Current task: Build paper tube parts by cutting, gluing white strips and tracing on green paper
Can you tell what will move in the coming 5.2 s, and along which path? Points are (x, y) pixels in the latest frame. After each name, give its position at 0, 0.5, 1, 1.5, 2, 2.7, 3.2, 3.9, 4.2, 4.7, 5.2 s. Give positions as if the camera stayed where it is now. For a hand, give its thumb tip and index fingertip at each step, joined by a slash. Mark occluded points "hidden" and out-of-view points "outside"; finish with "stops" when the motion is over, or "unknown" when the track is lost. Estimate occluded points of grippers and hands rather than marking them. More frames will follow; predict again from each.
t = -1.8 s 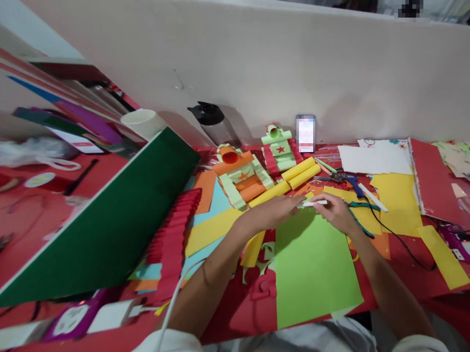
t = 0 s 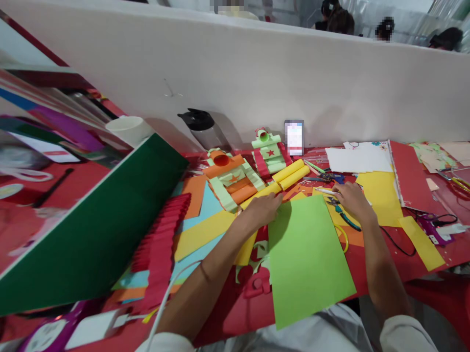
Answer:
light green paper sheet: (308, 260) (309, 261) (308, 255) (303, 151) (288, 157) (295, 168) (285, 150) (267, 137) (260, 137) (254, 138) (255, 140)
scissors with red and yellow handles: hidden hidden hidden (327, 229) (325, 231) (321, 218) (324, 210) (303, 205) (299, 205) stops
left hand: (273, 212)/(280, 204) (275, 212)/(279, 203) (276, 206)/(280, 205) (258, 165)/(246, 165) (282, 178)/(275, 167) (285, 186)/(281, 168) (279, 175)/(275, 178) (283, 173)/(280, 178) (281, 172)/(280, 175) (281, 173)/(280, 182) (280, 172)/(278, 178)
right hand: (335, 193)/(333, 194) (334, 191)/(331, 192) (352, 183)/(349, 183) unknown

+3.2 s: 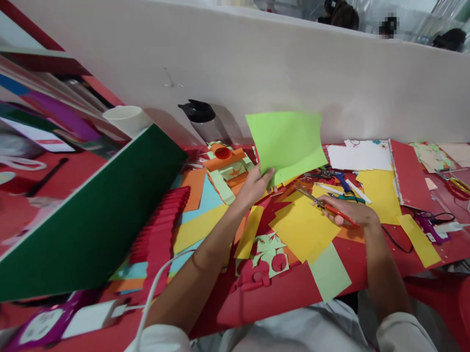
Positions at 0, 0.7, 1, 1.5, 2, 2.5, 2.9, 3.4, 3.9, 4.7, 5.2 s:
light green paper sheet: (288, 144) (272, 130) (266, 129) (261, 130) (262, 132) (273, 133) (280, 134) (286, 140) (296, 137) (302, 144) (310, 154)
scissors with red and yellow handles: (325, 205) (304, 199) (300, 200) (299, 198) (300, 197) (303, 195) (305, 196) (306, 194) (308, 195) (310, 197) (309, 199)
left hand: (280, 170)/(276, 173) (284, 168)/(281, 173) (283, 167)/(281, 170) (282, 167)/(281, 176) (281, 166)/(280, 172) (287, 167)/(281, 166) (287, 167)/(281, 160) (280, 169)/(280, 158) (285, 176)/(283, 171) (284, 180)/(283, 176) (287, 184)/(285, 180)
right hand: (327, 220)/(313, 206) (297, 202)/(293, 199) (294, 201)/(291, 200) (291, 203)/(291, 199) (290, 204)/(293, 197) (295, 201)/(295, 196) (296, 202)/(296, 196) (300, 200)/(301, 198) (303, 203)/(302, 198) (304, 206)/(304, 201) (305, 209)/(304, 205)

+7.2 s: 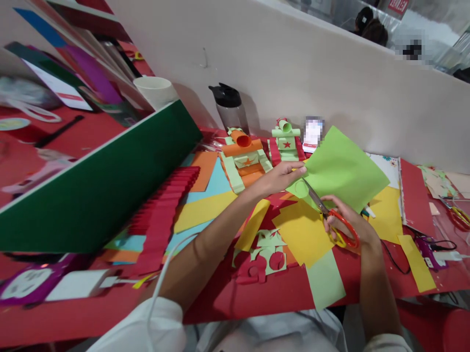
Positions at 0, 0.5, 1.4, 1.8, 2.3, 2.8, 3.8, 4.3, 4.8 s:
light green paper sheet: (342, 171) (333, 175) (341, 162) (333, 157) (313, 184) (336, 189) (322, 204) (327, 195) (324, 192)
scissors with red and yellow handles: (328, 213) (323, 203) (323, 199) (324, 198) (312, 227) (309, 207) (304, 204) (303, 201) (306, 200)
left hand: (311, 169)/(299, 181) (314, 174)/(313, 158) (312, 169)/(315, 156) (308, 163)/(311, 147) (285, 157)/(298, 157) (305, 169)/(314, 176) (305, 171)/(302, 171) (304, 165)/(298, 172) (305, 165)/(298, 172)
right hand: (322, 216)/(318, 204) (314, 206)/(313, 199) (313, 204)/(313, 197) (311, 203)/(311, 198) (295, 235)/(300, 194) (295, 211)/(312, 170) (294, 208)/(303, 182) (294, 207)/(302, 183) (296, 203)/(301, 185)

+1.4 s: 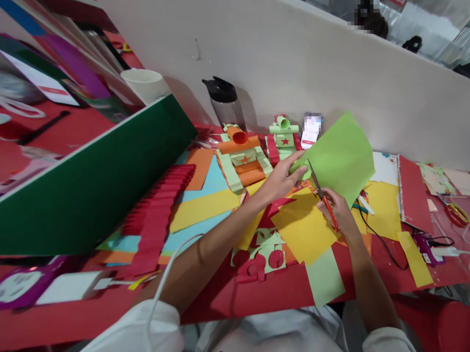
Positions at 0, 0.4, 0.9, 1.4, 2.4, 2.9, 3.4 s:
light green paper sheet: (341, 159) (333, 155) (312, 182) (336, 188) (321, 201) (326, 193) (323, 189)
scissors with red and yellow handles: (322, 197) (323, 196) (312, 226) (308, 205) (303, 202) (302, 199) (305, 198)
left hand: (311, 166)/(314, 153) (307, 160)/(310, 144) (283, 155)/(297, 154) (304, 167)/(313, 174) (304, 168)/(301, 169) (303, 162)/(297, 169) (304, 162)/(297, 170)
right hand: (313, 202)/(312, 195) (310, 202)/(310, 196) (295, 236)/(299, 192) (294, 210)/(311, 168) (293, 206)/(302, 180) (293, 205)/(301, 181) (295, 201)/(300, 183)

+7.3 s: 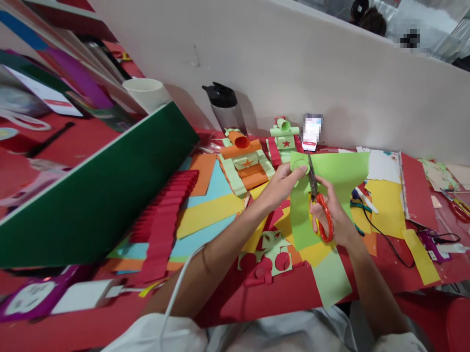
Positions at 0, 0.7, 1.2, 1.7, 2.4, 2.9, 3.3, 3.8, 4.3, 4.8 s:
light green paper sheet: (329, 188) (306, 222) (310, 215) (311, 216) (312, 215) (312, 216) (313, 217) (308, 219) (306, 216) (305, 216)

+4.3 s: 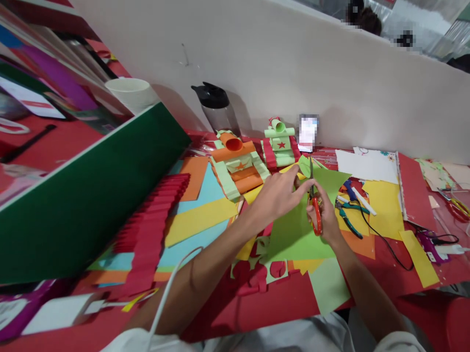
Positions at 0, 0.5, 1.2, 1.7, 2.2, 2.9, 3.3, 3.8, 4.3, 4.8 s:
small green paper cutout: (304, 166) (299, 168) (297, 171) (299, 169) (295, 169) (298, 170) (297, 170) (296, 170) (295, 173) (292, 170)
left hand: (314, 180)/(302, 183) (308, 168)/(302, 176) (307, 172)/(300, 179) (313, 177)/(305, 179) (306, 168)/(299, 182) (309, 172)/(303, 183) (308, 173)/(303, 183) (306, 176)/(301, 185) (304, 181)/(300, 188) (299, 176)/(296, 182)

